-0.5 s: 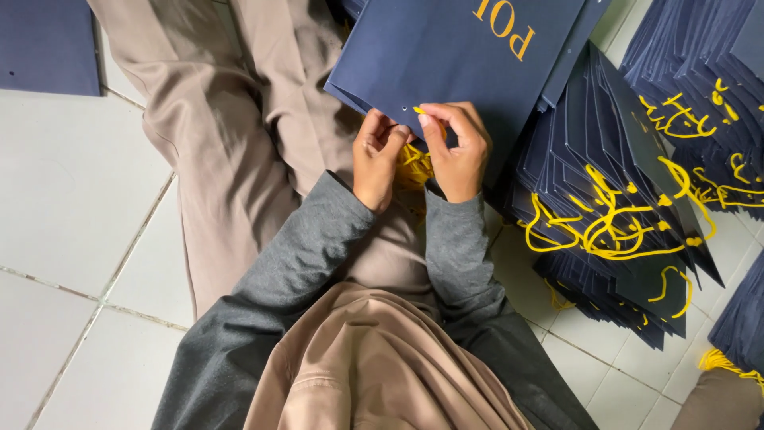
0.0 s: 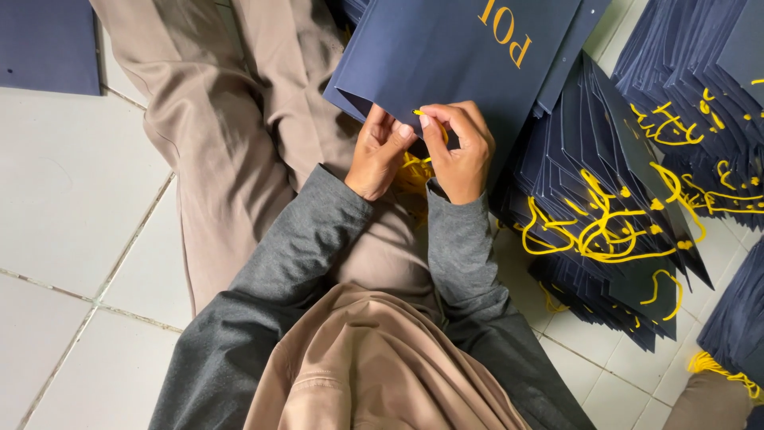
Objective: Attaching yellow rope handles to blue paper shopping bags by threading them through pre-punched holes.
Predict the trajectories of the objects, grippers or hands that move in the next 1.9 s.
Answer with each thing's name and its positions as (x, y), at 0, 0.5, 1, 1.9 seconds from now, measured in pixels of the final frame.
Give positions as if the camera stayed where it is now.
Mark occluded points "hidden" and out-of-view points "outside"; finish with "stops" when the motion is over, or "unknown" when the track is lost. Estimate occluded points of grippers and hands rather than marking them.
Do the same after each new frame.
yellow rope handle: (443, 134) (426, 159) (426, 156) (434, 151)

